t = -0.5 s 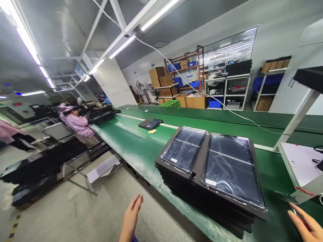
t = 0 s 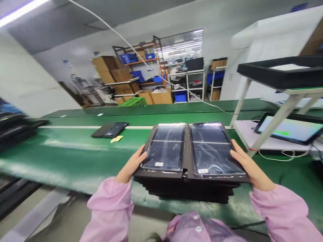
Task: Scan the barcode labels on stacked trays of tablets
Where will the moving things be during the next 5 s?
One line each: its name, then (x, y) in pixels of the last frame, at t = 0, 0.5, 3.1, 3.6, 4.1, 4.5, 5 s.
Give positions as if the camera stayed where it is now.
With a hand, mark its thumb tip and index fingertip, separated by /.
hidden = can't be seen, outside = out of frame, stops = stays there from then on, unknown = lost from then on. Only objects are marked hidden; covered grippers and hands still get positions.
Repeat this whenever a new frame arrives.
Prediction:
stack of black trays with tablets: (187, 160) (183, 156) hidden (174, 150) stops
black handheld barcode scanner: hidden hidden (249, 168) (244, 173) (218, 145) (196, 138) (166, 141)
right hand: (230, 148)/(231, 139) (226, 140)/(228, 132) (282, 173)/(289, 174) (241, 165)/(242, 168) (207, 137)/(210, 133) (187, 131)/(194, 129) (161, 132)/(167, 134)

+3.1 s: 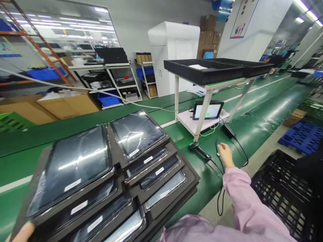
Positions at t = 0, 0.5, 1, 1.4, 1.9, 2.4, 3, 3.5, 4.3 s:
stack of black trays with tablets: hidden (124, 180) (130, 180) (129, 182) (127, 183) (123, 186) (123, 185) (123, 184) (128, 179)
black handheld barcode scanner: (200, 151) (198, 157) (178, 169) (147, 175) (77, 235) outside outside outside (162, 191)
right hand: (216, 144)/(218, 142) (194, 152)/(195, 154) (161, 165)/(163, 150) (128, 169)/(139, 158) (55, 218)/(82, 201) (13, 232)/(32, 216) outside outside (145, 184)/(157, 172)

